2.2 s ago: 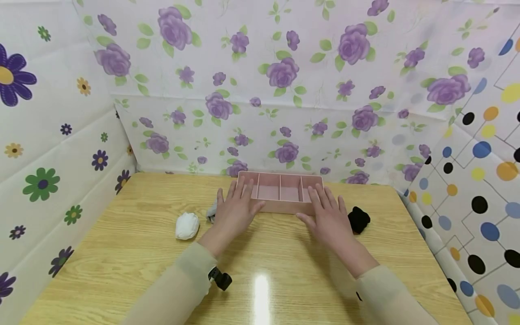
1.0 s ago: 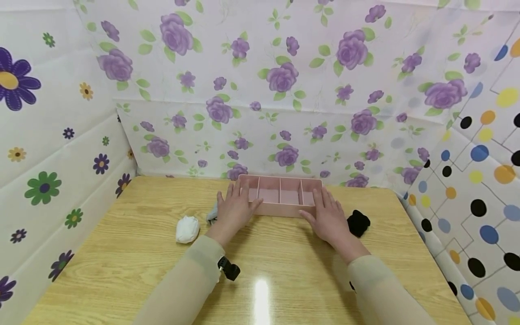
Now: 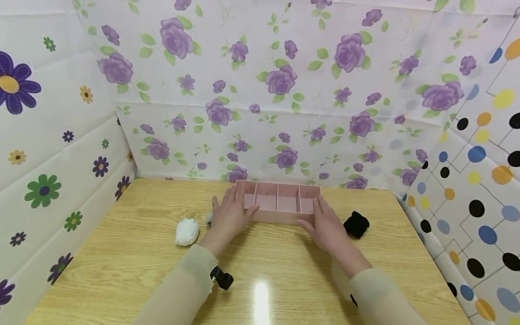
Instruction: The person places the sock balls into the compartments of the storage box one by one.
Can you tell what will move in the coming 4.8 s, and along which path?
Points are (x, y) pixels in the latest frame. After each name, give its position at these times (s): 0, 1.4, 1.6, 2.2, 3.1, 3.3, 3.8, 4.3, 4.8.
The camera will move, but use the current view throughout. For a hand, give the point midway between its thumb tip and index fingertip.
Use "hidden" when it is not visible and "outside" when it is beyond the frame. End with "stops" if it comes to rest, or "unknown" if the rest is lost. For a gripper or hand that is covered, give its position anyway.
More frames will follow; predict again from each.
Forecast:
left hand: (247, 193) (243, 199) (241, 200) (225, 207) (197, 220) (194, 222) (189, 226) stops

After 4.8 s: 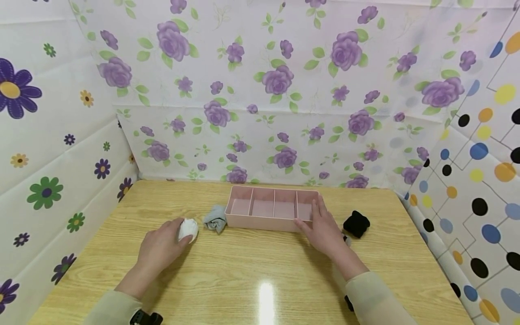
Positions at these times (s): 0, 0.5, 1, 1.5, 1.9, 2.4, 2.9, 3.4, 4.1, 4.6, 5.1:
white sock ball: (188, 230) (193, 221) (213, 208) (232, 198) (240, 195) (243, 197) (243, 198) (240, 208) stops
left hand: (186, 227) (191, 217) (210, 205) (229, 196) (238, 192) (240, 194) (241, 195) (239, 196) (225, 200) (220, 207) (220, 212)

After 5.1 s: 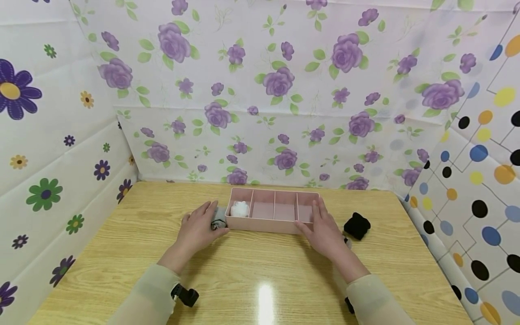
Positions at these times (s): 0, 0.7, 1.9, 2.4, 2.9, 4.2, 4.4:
gray sock ball: (219, 218) (219, 219) (218, 218) (215, 215) (212, 206) (242, 197) (247, 197)
left hand: (220, 213) (220, 215) (218, 216) (213, 212) (210, 204) (240, 194) (245, 194)

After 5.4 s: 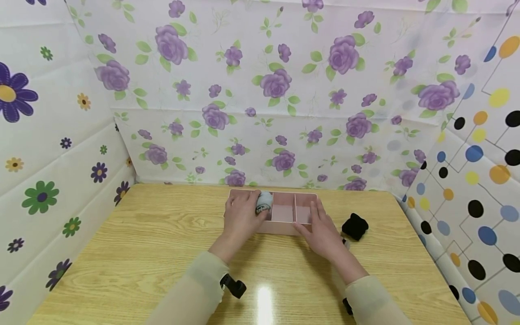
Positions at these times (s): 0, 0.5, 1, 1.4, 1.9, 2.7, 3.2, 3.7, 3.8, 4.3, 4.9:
left hand: (261, 200) (262, 202) (261, 201) (262, 201) (261, 201) (248, 199) (242, 200) stops

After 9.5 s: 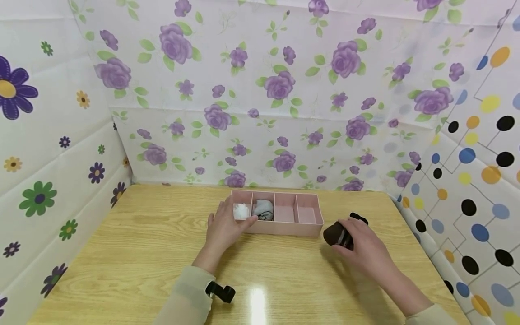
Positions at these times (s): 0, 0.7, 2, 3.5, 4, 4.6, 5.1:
brown striped sock ball: (338, 235) (334, 228) (313, 211) (288, 205) (285, 207) stops
right hand: (331, 232) (327, 225) (307, 208) (284, 202) (281, 204) (284, 201) (297, 199)

